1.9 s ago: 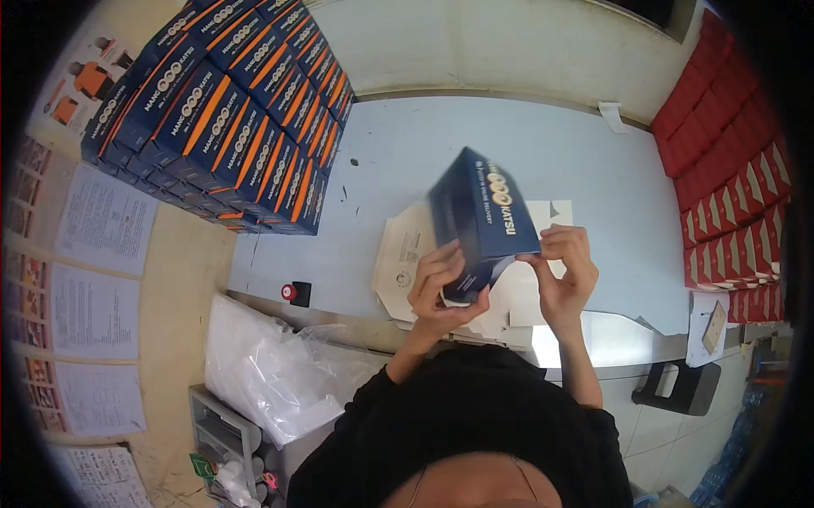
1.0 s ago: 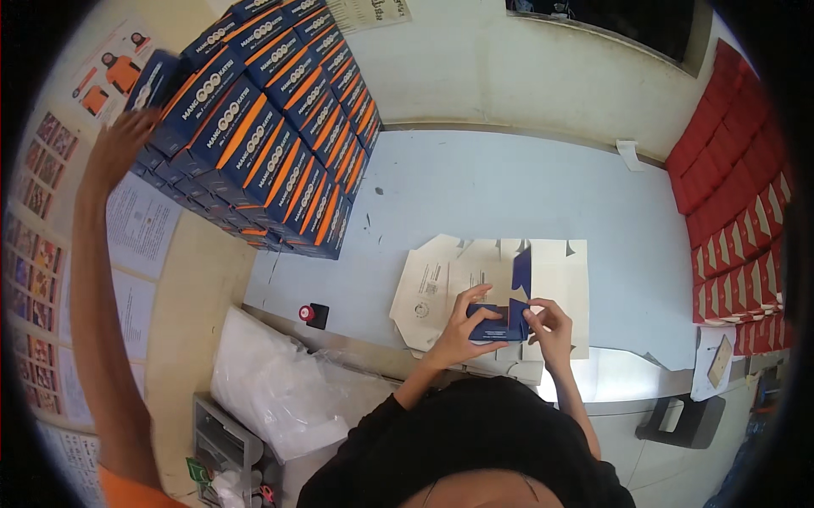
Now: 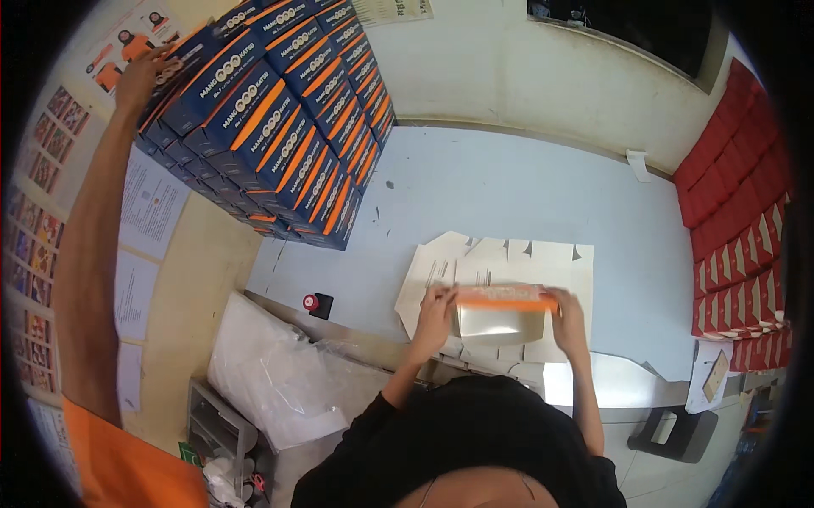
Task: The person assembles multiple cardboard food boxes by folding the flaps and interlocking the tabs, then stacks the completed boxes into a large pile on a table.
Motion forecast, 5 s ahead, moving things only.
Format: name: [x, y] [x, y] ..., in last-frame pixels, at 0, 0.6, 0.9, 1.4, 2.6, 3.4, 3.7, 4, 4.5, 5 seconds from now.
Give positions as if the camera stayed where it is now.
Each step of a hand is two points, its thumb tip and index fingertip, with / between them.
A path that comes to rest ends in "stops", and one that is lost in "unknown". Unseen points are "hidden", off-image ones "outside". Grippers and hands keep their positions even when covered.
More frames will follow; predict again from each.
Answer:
orange and navy Mang Katsu cardboard box: [504, 312] [499, 329] [502, 321] [458, 203] hidden hidden hidden hidden hidden hidden
orange and navy Mang Katsu cardboard box: [515, 269] [515, 269] [515, 269] [515, 269] [515, 269] [529, 304] [530, 307] [529, 309] [497, 249] [541, 241]
left hand: [452, 303]/[456, 280] [474, 351]/[463, 308] [471, 351]/[471, 316] [433, 253]/[396, 232] [432, 113]/[432, 110] [519, 362]/[526, 354] [519, 349]/[521, 345] [525, 301]/[529, 299] [503, 290]/[476, 270] [495, 314]/[489, 279]
right hand: [548, 303]/[545, 290] [526, 356]/[537, 309] [525, 355]/[527, 323] [507, 272]/[527, 224] [531, 336]/[529, 338] [569, 364]/[567, 357] [562, 365]/[564, 358] [564, 325]/[571, 323] [508, 310]/[525, 281] [546, 296]/[567, 259]

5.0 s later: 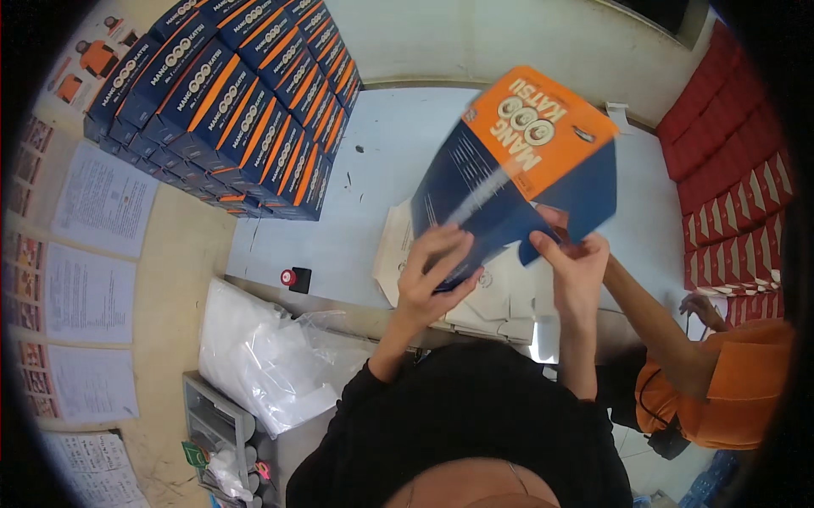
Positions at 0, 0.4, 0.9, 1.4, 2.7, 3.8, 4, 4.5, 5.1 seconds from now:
orange and navy Mang Katsu cardboard box: [515, 178] [522, 252] [444, 183] [492, 270] [477, 268] [465, 271] [468, 280] [471, 277] [467, 267]
left hand: [476, 270]/[465, 231] [463, 283]/[420, 236] [418, 252]/[369, 209] [486, 290]/[461, 243] [479, 310]/[477, 282] [419, 272]/[411, 250] [447, 302]/[431, 265] [445, 307]/[448, 284] [446, 302]/[441, 271]
right hand: [529, 245]/[548, 206] [473, 295]/[485, 266] [483, 282]/[489, 257] [499, 264]/[500, 247] [493, 276]/[497, 266] [512, 275]/[507, 250] [501, 296]/[504, 256] [498, 306]/[494, 277] [495, 299]/[490, 272]

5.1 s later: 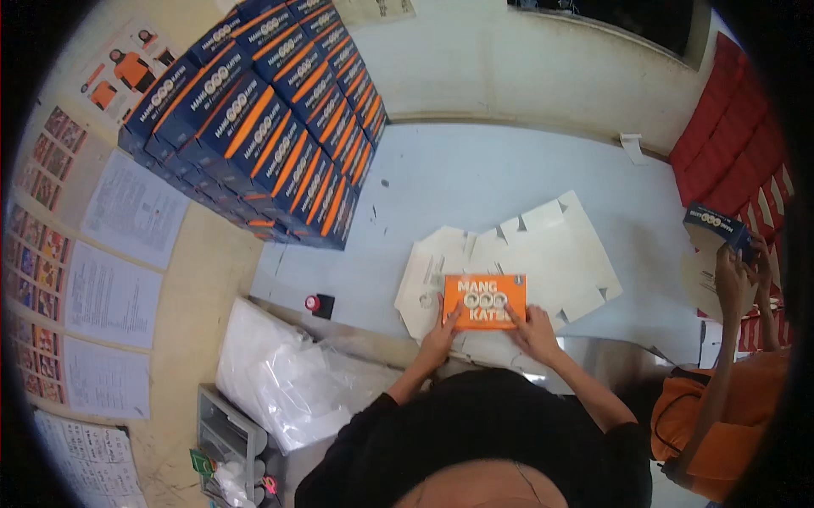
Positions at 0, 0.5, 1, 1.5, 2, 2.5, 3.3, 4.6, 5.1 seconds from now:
orange and navy Mang Katsu cardboard box: [485, 301] [478, 267] [485, 293] [484, 288] [503, 275] [531, 284] [510, 262] hidden hidden
orange and navy Mang Katsu cardboard box: [549, 260] [549, 260] [549, 260] [549, 260] [549, 260] hidden hidden [531, 274] [512, 296]
left hand: [463, 334]/[459, 304] [459, 295]/[430, 245] [476, 341]/[445, 267] [479, 344]/[449, 281] [477, 377]/[429, 292] [458, 288]/[430, 264] [475, 323]/[443, 282] [495, 209]/[497, 173] [531, 300]/[534, 305]
right hand: [510, 332]/[506, 306] [512, 303]/[514, 260] [517, 325]/[519, 280] [517, 317]/[530, 275] [528, 301]/[553, 290] [547, 318]/[552, 330] [537, 298]/[553, 292] [590, 296]/[607, 280] [581, 323]/[585, 310]

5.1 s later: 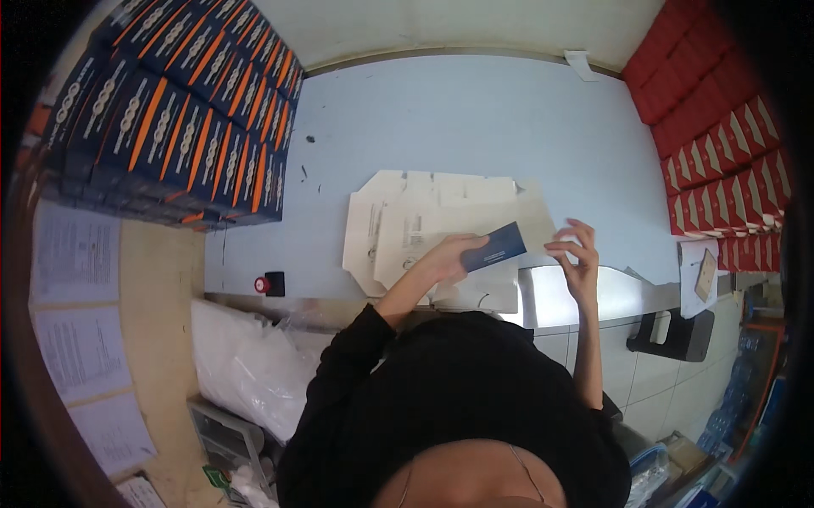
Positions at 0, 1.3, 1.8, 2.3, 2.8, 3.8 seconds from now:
orange and navy Mang Katsu cardboard box: [464, 235] [438, 179] [496, 161] [471, 214] [385, 165] [430, 213]
left hand: [487, 236]/[491, 240] [457, 234]/[420, 202] [449, 250]/[448, 226] [437, 273]/[388, 255] [350, 227]/[308, 200] [450, 269]/[414, 257]
right hand: [546, 254]/[549, 241] [443, 264]/[450, 214] [539, 242]/[534, 181] [458, 271]/[455, 237] [462, 259]/[463, 231] [448, 252]/[446, 209]

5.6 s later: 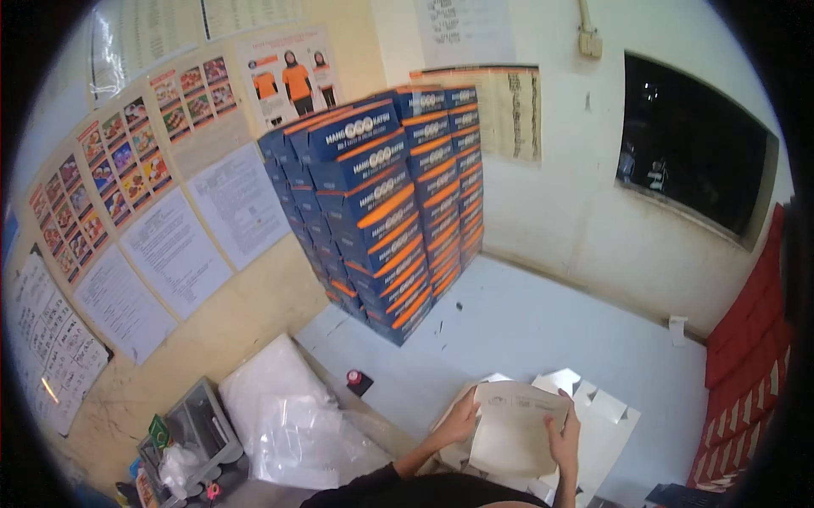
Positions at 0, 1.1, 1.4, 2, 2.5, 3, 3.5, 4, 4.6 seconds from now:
orange and navy Mang Katsu cardboard box: [515, 429] [494, 448] [495, 448] [496, 451] [497, 449] [494, 451] [491, 446] [492, 444] [478, 417]
left hand: [482, 404]/[481, 383] [371, 170]/[359, 136] [376, 168]/[371, 134] [403, 249]/[405, 223] [407, 296]/[417, 267] [461, 448]/[479, 411] [456, 457]/[471, 442] [456, 457]/[471, 439] [454, 398]/[448, 381]
right hand: [545, 417]/[558, 403] [510, 471]/[537, 441] [506, 470]/[534, 441] [508, 470]/[537, 441] [505, 470]/[536, 442] [505, 472]/[539, 438] [509, 478]/[525, 443] [506, 476]/[512, 452] [506, 434]/[498, 403]

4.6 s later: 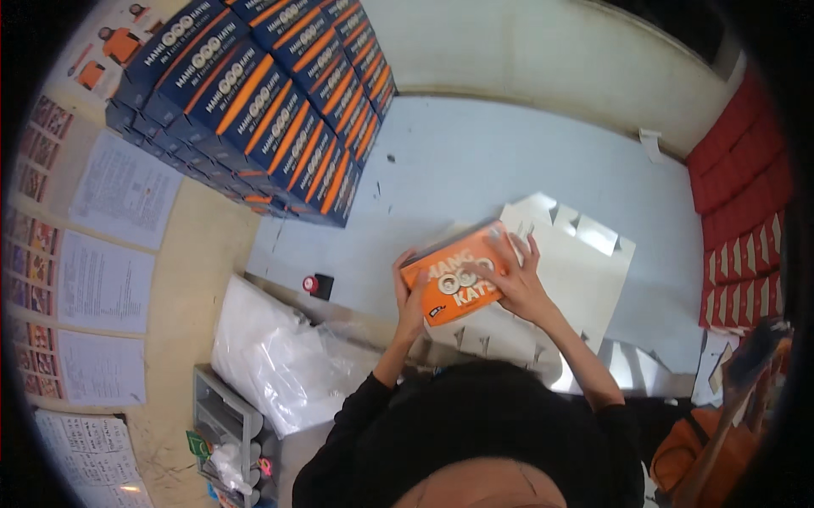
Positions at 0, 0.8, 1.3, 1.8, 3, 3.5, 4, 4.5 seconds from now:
orange and navy Mang Katsu cardboard box: [458, 276] [406, 110] stops
orange and navy Mang Katsu cardboard box: [566, 279] [566, 279] [566, 279] [566, 279] [529, 313] [512, 304] [510, 202] [551, 255]
left hand: [419, 268]/[407, 250] [456, 145]/[440, 124] [464, 167]/[456, 146] [533, 330]/[542, 319] [516, 364]/[531, 339] [520, 312]/[514, 315] [482, 295]/[466, 255] [484, 300]/[463, 274]
right hand: [493, 292]/[471, 262] [562, 315]/[569, 300] [569, 324]/[571, 305] [579, 348]/[583, 322] [572, 341]/[579, 341] [537, 326]/[543, 318] [470, 352]/[490, 266] [523, 293]/[539, 277]

